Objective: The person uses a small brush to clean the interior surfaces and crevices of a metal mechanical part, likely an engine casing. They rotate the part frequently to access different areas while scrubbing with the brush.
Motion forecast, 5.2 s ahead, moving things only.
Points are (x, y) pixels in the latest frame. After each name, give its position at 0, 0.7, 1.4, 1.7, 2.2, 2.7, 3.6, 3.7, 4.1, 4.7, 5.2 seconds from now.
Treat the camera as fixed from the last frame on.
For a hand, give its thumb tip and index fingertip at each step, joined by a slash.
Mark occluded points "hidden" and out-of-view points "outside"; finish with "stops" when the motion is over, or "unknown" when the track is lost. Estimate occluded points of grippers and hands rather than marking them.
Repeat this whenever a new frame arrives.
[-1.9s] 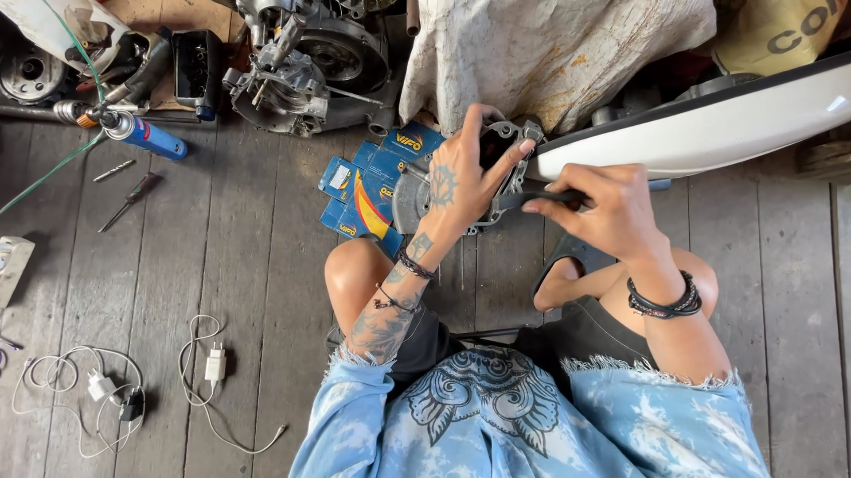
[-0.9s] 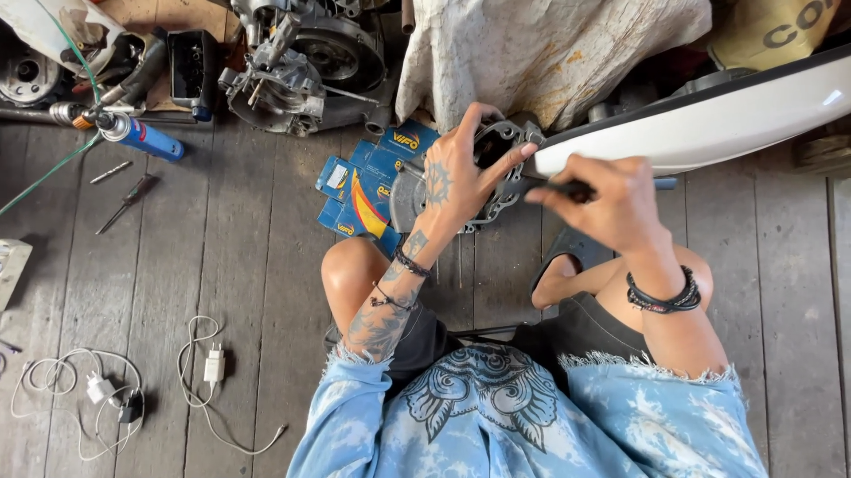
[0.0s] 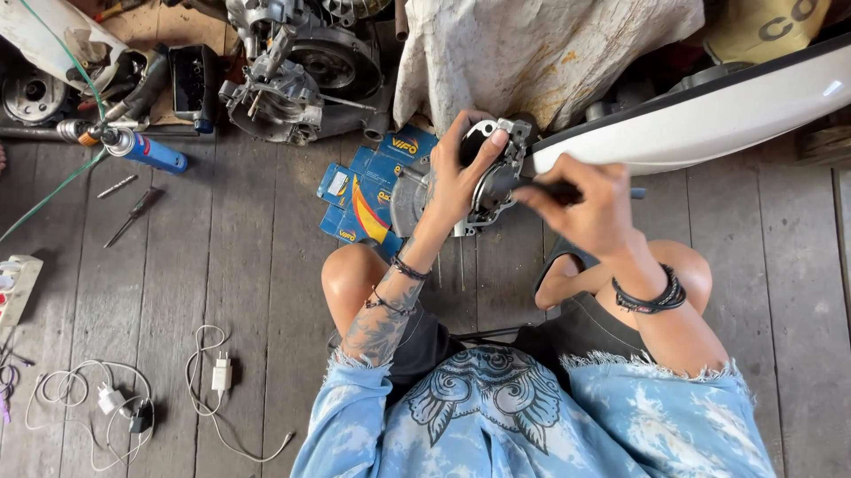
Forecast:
gray metal engine part: (500, 163) (482, 155) (495, 162) (497, 164) (488, 154) (486, 156) (471, 152) (468, 150) (484, 156) (491, 163) (491, 148)
small black brush: (564, 191) (555, 194) (559, 169) (559, 171) (558, 175) (557, 185) (551, 200) (562, 192) (578, 173) (548, 192) (574, 167)
left hand: (504, 131)/(496, 124) (468, 115)/(484, 134) (494, 126)/(498, 131) (500, 129)/(502, 135) (484, 119)/(483, 114) (487, 122)/(481, 108) (451, 120)/(459, 118) (445, 119)/(454, 118) (472, 115)/(469, 108) (485, 126)/(498, 126) (489, 125)/(488, 114)
right hand: (514, 191)/(542, 188) (511, 193)/(537, 191) (513, 194)/(537, 175) (510, 200)/(535, 179) (504, 198)/(531, 180) (502, 194)/(533, 188) (506, 211)/(530, 200) (514, 199)/(537, 192) (532, 173)/(558, 172) (504, 192)/(529, 190) (530, 157)/(558, 163)

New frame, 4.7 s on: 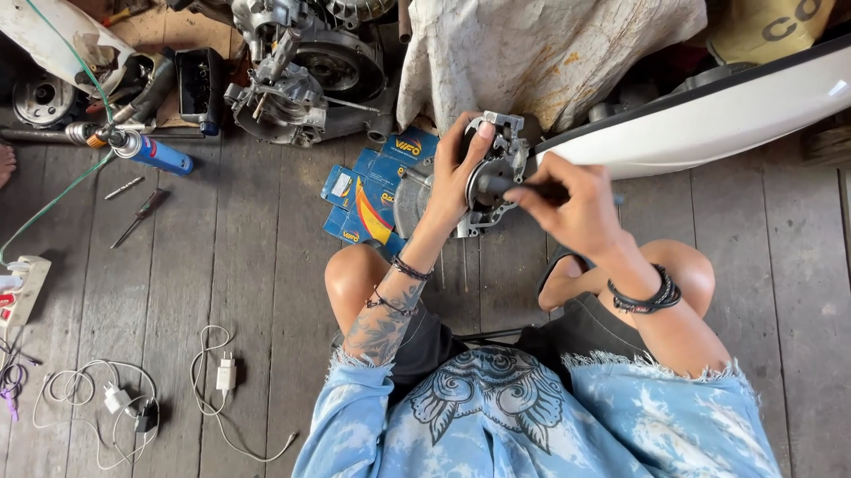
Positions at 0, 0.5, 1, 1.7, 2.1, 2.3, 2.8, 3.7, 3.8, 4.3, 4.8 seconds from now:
gray metal engine part: (493, 162) (494, 148) (488, 157) (480, 155) (487, 137) (486, 126) (457, 119) (454, 121) (459, 122) (457, 126) (482, 139)
small black brush: (551, 191) (576, 166) (572, 169) (566, 182) (591, 155) (589, 158) (533, 187) (539, 187) (530, 193) (525, 195) (515, 206)
left hand: (488, 125)/(500, 126) (492, 125)/(490, 113) (474, 123)/(464, 116) (463, 123)/(472, 113) (455, 120)/(460, 119) (445, 111)/(441, 106) (415, 93)/(447, 94) (433, 114)/(428, 95) (444, 124)/(435, 94) (447, 116)/(440, 95) (463, 105)/(474, 109)
right hand: (507, 191)/(532, 189) (532, 156)/(560, 162) (530, 163)/(557, 170) (523, 182)/(547, 179) (561, 141)/(572, 149) (561, 146)/(571, 150) (516, 189)/(512, 183) (519, 175)/(521, 173) (508, 187)/(513, 181) (511, 186)/(513, 183) (492, 187)/(482, 174)

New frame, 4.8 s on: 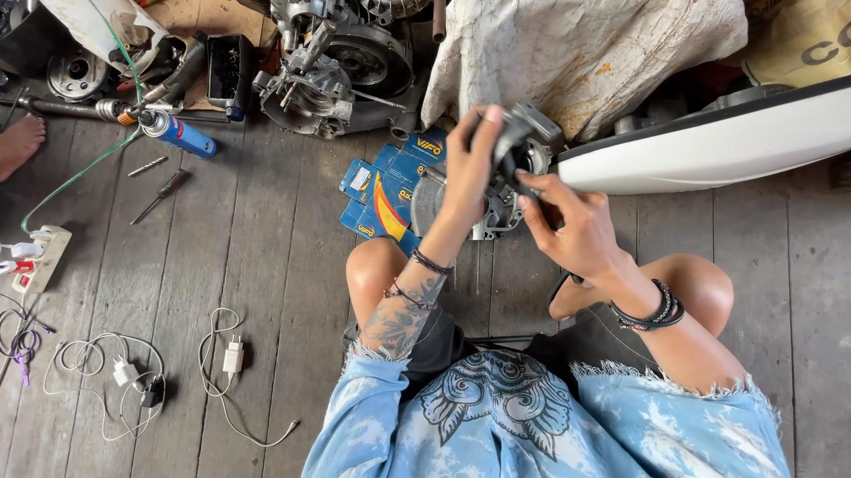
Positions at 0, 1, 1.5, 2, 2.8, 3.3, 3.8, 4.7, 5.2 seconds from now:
gray metal engine part: (516, 143) (494, 144) (491, 144) (490, 146) (491, 146) (494, 145) (493, 141) (507, 155) (503, 148)
left hand: (500, 108)/(510, 113) (479, 99)/(495, 121) (463, 103)/(490, 118) (459, 113)/(484, 126) (464, 112)/(497, 129) (473, 106)/(497, 124) (467, 100)/(490, 116) (490, 111)/(504, 128) (478, 104)/(491, 123)
right hand: (523, 192)/(514, 178) (524, 210)/(514, 202) (520, 206)/(509, 195) (522, 206)/(512, 197) (515, 196)/(504, 189) (523, 195)/(513, 185) (523, 202)/(514, 195) (531, 196)/(521, 188) (535, 191)/(523, 182)

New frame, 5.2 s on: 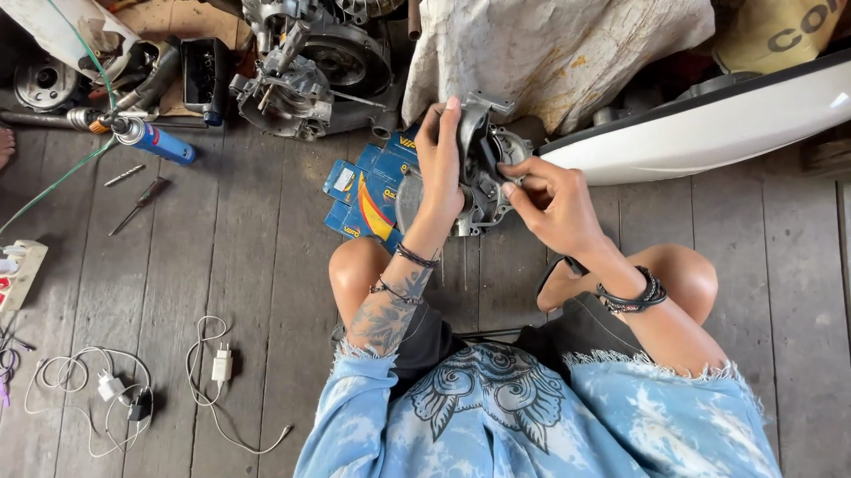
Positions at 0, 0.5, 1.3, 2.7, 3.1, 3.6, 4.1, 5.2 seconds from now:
gray metal engine part: (480, 143) (463, 130) (464, 138) (471, 139) (501, 148) (496, 153) (452, 131) (479, 145)
small black brush: (529, 202) (514, 197) (520, 202) (522, 197) (541, 189) (540, 207) (532, 183) (532, 217)
left hand: (452, 100)/(467, 120) (435, 91)/(450, 110) (439, 99)/(457, 123) (452, 101)/(467, 112) (495, 116)/(491, 126) (475, 106)/(478, 122) (421, 89)/(436, 106) (450, 103)/(465, 122)
right hand: (513, 185)/(500, 177) (500, 189)/(488, 182) (505, 191)/(494, 184) (507, 187)/(498, 181) (517, 186)/(512, 186) (517, 206)/(514, 203) (533, 189)/(519, 168) (524, 195)/(506, 201)

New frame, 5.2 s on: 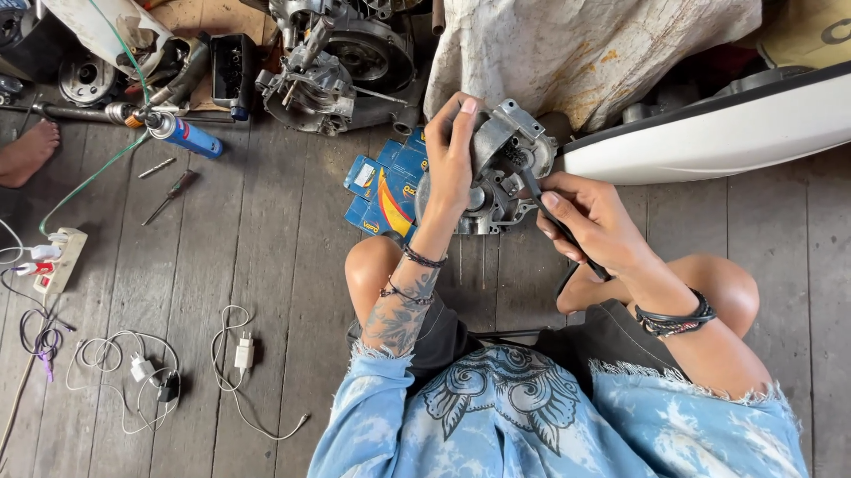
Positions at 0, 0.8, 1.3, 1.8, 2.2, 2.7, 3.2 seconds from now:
gray metal engine part: (503, 145) (495, 144) (505, 150) (496, 141) (485, 140) (486, 138) (516, 153)
small black brush: (556, 219) (544, 220) (541, 216) (563, 223) (614, 159) (622, 152) (623, 146)
left hand: (473, 101)/(488, 121) (485, 86)/(487, 106) (480, 105)/(492, 127) (465, 96)/(493, 120) (454, 97)/(495, 112) (460, 99)/(502, 110) (517, 120)/(525, 114)
right hand: (548, 197)/(529, 202) (533, 196)/(511, 200) (534, 194)/(514, 203) (556, 202)/(531, 206) (626, 148)/(593, 144) (611, 147)/(604, 134) (593, 142)/(584, 140)

